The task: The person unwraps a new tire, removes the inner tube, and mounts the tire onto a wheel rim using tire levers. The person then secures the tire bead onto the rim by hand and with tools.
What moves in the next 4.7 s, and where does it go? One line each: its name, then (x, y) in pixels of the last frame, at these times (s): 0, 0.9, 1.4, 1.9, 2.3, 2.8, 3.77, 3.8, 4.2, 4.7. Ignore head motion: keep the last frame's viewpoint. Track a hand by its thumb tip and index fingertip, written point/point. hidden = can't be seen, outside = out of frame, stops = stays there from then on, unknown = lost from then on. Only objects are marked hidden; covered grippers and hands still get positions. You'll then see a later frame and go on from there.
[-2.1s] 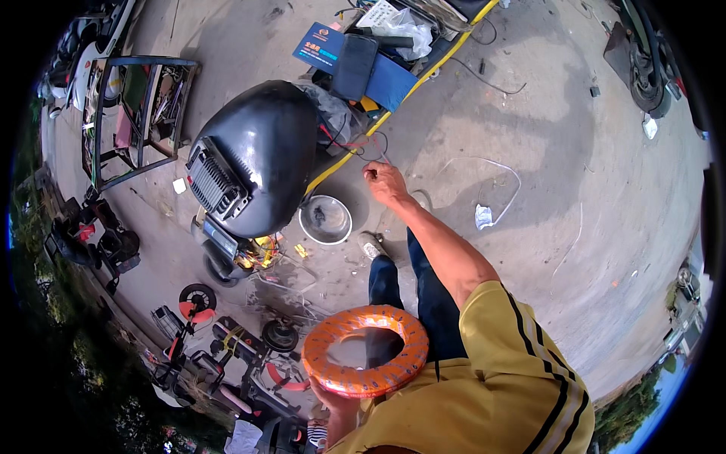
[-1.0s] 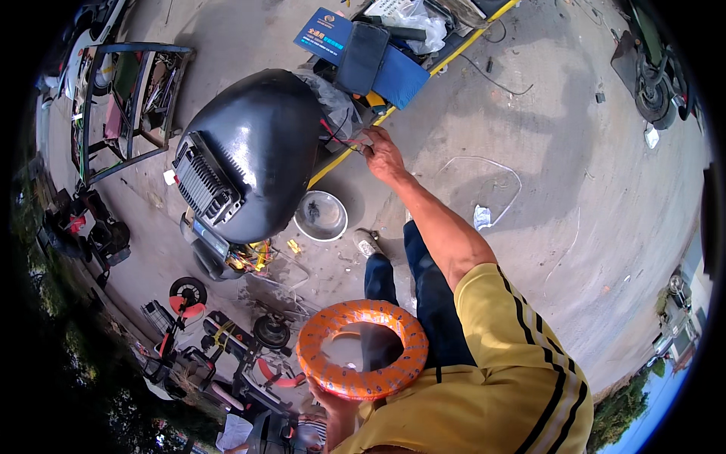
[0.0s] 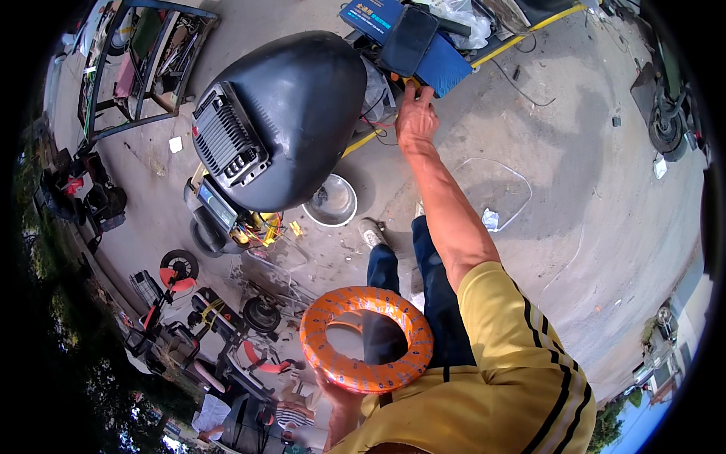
new black tire: (366, 339) (362, 352) (343, 375) (314, 427) (307, 440) (295, 441) (245, 432) (244, 431) (241, 421) (242, 418)
orange foil tire wrapper: (366, 339) (362, 352) (343, 375) (314, 427) (307, 440) (295, 441) (245, 432) (244, 431) (241, 421) (242, 418)
yellow utility knife: (408, 83) (433, 83) (400, 246) (277, 405) (256, 439) (251, 445) (222, 424) (221, 423) (225, 416) (248, 393)
left hand: (310, 370)/(333, 356) (340, 376)/(353, 360) (333, 394)/(340, 377) (325, 446)/(319, 429) outside/(313, 441) outside/(303, 441) (253, 443)/(253, 431) (252, 442)/(251, 430) (242, 428)/(246, 418) (247, 426)/(248, 417)
right hand: (408, 106)/(413, 86) (442, 96)/(448, 85) (391, 235)/(395, 226) (265, 409)/(262, 398) (251, 443)/(254, 436) (251, 451)/(247, 441) (221, 428)/(217, 420) (220, 427)/(216, 419) (226, 420)/(220, 412) (249, 393)/(243, 392)

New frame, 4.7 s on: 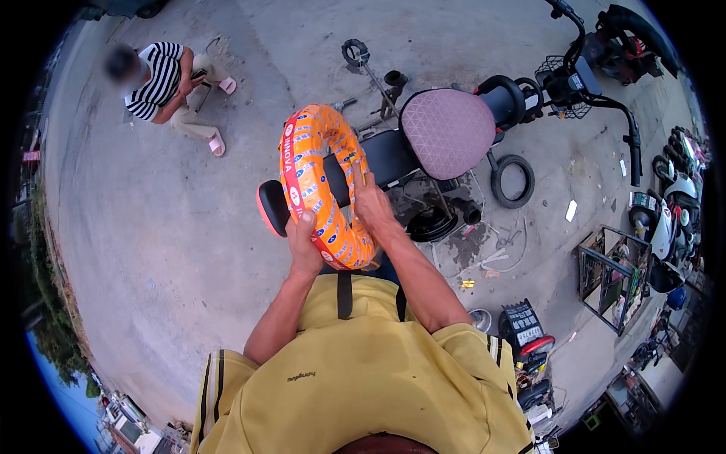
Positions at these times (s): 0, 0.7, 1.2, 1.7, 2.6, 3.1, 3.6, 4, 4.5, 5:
new black tire: (327, 187) (341, 201) (346, 181) (355, 196) (365, 194) (379, 200) (379, 185) stops
orange foil tire wrapper: (327, 187) (341, 201) (346, 181) (355, 196) (365, 194) (379, 200) (379, 185) stops
yellow utility knife: (358, 182) (369, 201) hidden hidden (385, 187) (406, 195) (397, 180) (395, 183) (396, 185) (396, 195)
left hand: (304, 210)/(321, 197) (310, 211)/(326, 192) (348, 197)/(339, 177) (345, 215)/(346, 193) (366, 227)/(358, 200) (369, 223)/(366, 205) (380, 222)/(367, 194) (378, 218)/(364, 192) (378, 216)/(366, 191) (372, 217)/(363, 193)
right hand: (362, 194)/(361, 163) (369, 214)/(372, 193) (359, 195)/(372, 163) (377, 204)/(389, 175) (385, 204)/(388, 171) (400, 216)/(403, 185) (395, 200)/(397, 166) (394, 203)/(398, 170) (392, 206)/(399, 172) (394, 212)/(400, 184)

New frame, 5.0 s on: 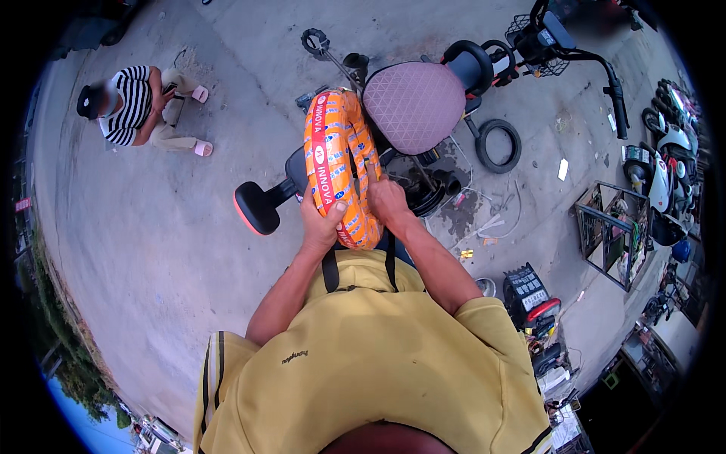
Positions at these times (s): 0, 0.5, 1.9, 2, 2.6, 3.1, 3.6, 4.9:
new black tire: (343, 168) (346, 169) (353, 179) (354, 179) (337, 174) (338, 167) (349, 178) (333, 160)
orange foil tire wrapper: (343, 168) (346, 169) (353, 179) (354, 179) (337, 174) (338, 167) (349, 178) (333, 160)
yellow utility knife: (372, 174) (375, 170) (376, 183) (375, 182) (361, 171) (360, 164) hidden (355, 161)
left hand: (341, 201)/(333, 178) (351, 210)/(337, 182) (355, 231)/(347, 194) (323, 196)/(341, 176) (346, 212)/(332, 190) (352, 226)/(330, 192) (343, 157)/(348, 152) (340, 195)/(323, 167)
right hand: (373, 191)/(375, 162) (374, 190)/(374, 159) (375, 202)/(377, 179) (374, 201)/(377, 178) (359, 190)/(361, 165) (361, 182)/(364, 156) (357, 181)/(356, 152) (356, 178)/(358, 147)

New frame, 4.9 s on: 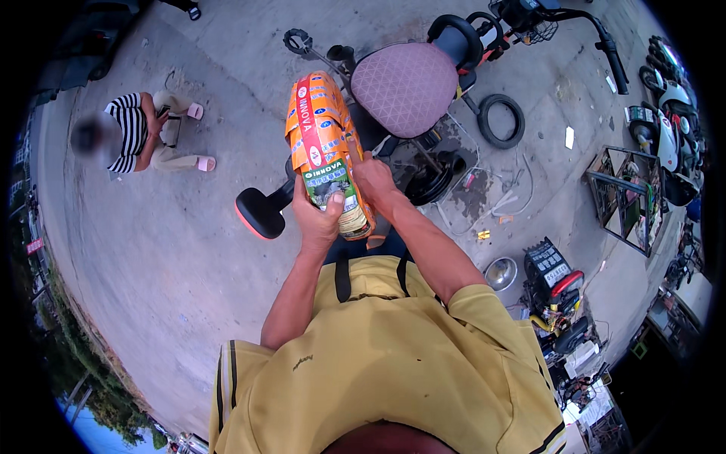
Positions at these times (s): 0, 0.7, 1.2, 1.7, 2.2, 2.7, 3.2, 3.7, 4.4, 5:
new black tire: (328, 157) (326, 166) (320, 170) (318, 159) (313, 162) (327, 193) (328, 172) (318, 166) (321, 174) (325, 183)
orange foil tire wrapper: (328, 157) (326, 166) (317, 167) (314, 159) (308, 161) (325, 193) (325, 171) (315, 165) (319, 174) (322, 183)
yellow utility knife: (355, 155) (355, 168) (356, 163) (352, 157) (349, 151) (350, 147) (352, 142) (349, 161) (351, 165) (361, 199)
left hand: (339, 191)/(319, 165) (295, 210)/(312, 174) (302, 151)/(311, 148) (322, 188)/(313, 170) (292, 190)/(285, 171) (269, 201)/(298, 183) (315, 197)/(310, 174) (305, 194)/(297, 177) (322, 216)/(303, 194) (330, 244)/(309, 220)
right hand: (358, 173)/(355, 141) (365, 187)/(357, 161) (362, 186)/(356, 156) (354, 167)/(354, 138) (351, 171)/(351, 144) (355, 204)/(353, 181) (348, 165)/(351, 135) (350, 188)/(350, 154) (353, 185)/(352, 153) (357, 218)/(362, 191)

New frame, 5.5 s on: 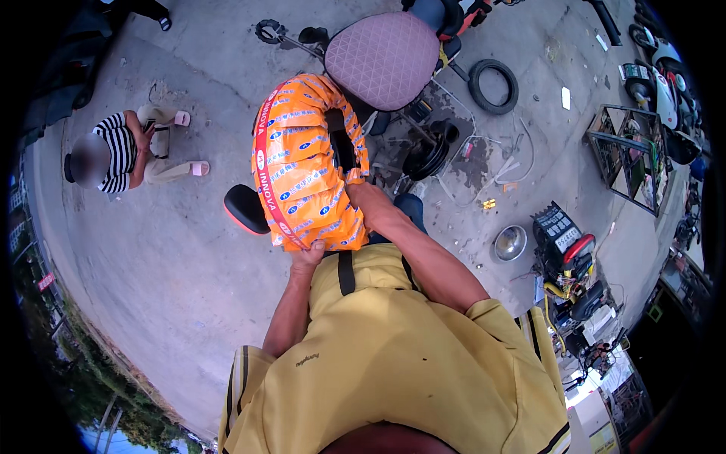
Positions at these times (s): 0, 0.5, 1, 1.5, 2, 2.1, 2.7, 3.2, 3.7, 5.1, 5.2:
new black tire: (310, 163) (313, 161) (311, 157) (377, 201) (416, 227) (438, 239) (484, 266) (509, 273) (544, 270) (558, 296) (558, 296)
orange foil tire wrapper: (306, 163) (302, 162) (303, 163) (373, 198) (416, 227) (438, 239) (485, 265) (510, 270) (549, 265) (564, 288) (564, 288)
yellow utility knife: (353, 178) (409, 165) (486, 193) (494, 300) (509, 304) (518, 305) (545, 304) hidden hidden hidden hidden
left hand: (322, 241)/(303, 216) (313, 234)/(290, 210) (307, 208)/(284, 188) (368, 205)/(350, 183) (422, 242)/(414, 218) (452, 250)/(445, 227) (490, 268)/(488, 245) (509, 285)/(514, 258) (539, 288)/(540, 264) (549, 301)/(547, 289) (548, 299)/(545, 290)
right hand: (350, 203)/(351, 197) (409, 165)/(403, 160) (472, 202)/(487, 174) (491, 295)/(491, 291) (507, 300)/(506, 298) (516, 301)/(515, 301) (544, 301)/(541, 304) (491, 266)/(490, 263) (539, 271)/(540, 259) (560, 302)/(559, 288) (560, 303)/(559, 289)

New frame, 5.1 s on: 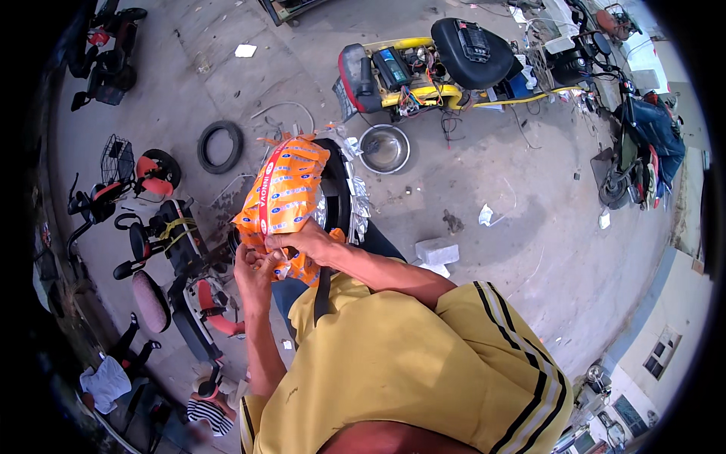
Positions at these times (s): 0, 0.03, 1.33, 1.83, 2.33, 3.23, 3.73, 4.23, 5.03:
new black tire: (304, 207) (306, 206) (336, 205) (422, 218) (544, 252) (497, 232) (495, 209) (494, 205) (492, 202)
orange foil tire wrapper: (286, 202) (287, 201) (336, 180) (274, 204) (301, 199) (556, 156) (546, 137) (535, 118) (535, 118)
red and black multimeter test leads: (449, 125) (449, 125) (449, 125) (449, 125) (449, 125) (449, 125) (444, 129) (464, 128) (481, 108)
left hand: (276, 251)/(266, 248) (277, 249)/(269, 248) (300, 195)/(311, 200) (207, 172)/(210, 174) (260, 204)/(254, 193) (558, 139)/(556, 131) (439, 151)/(440, 147) (455, 153)/(460, 145) (471, 123)/(471, 111)
right hand: (268, 242)/(269, 225) (270, 241)/(271, 224) (326, 219)/(334, 203) (467, 241)/(448, 223) (556, 264)/(546, 255) (496, 236)/(496, 241) (505, 209)/(500, 217) (502, 203)/(500, 208) (497, 196)/(496, 203)

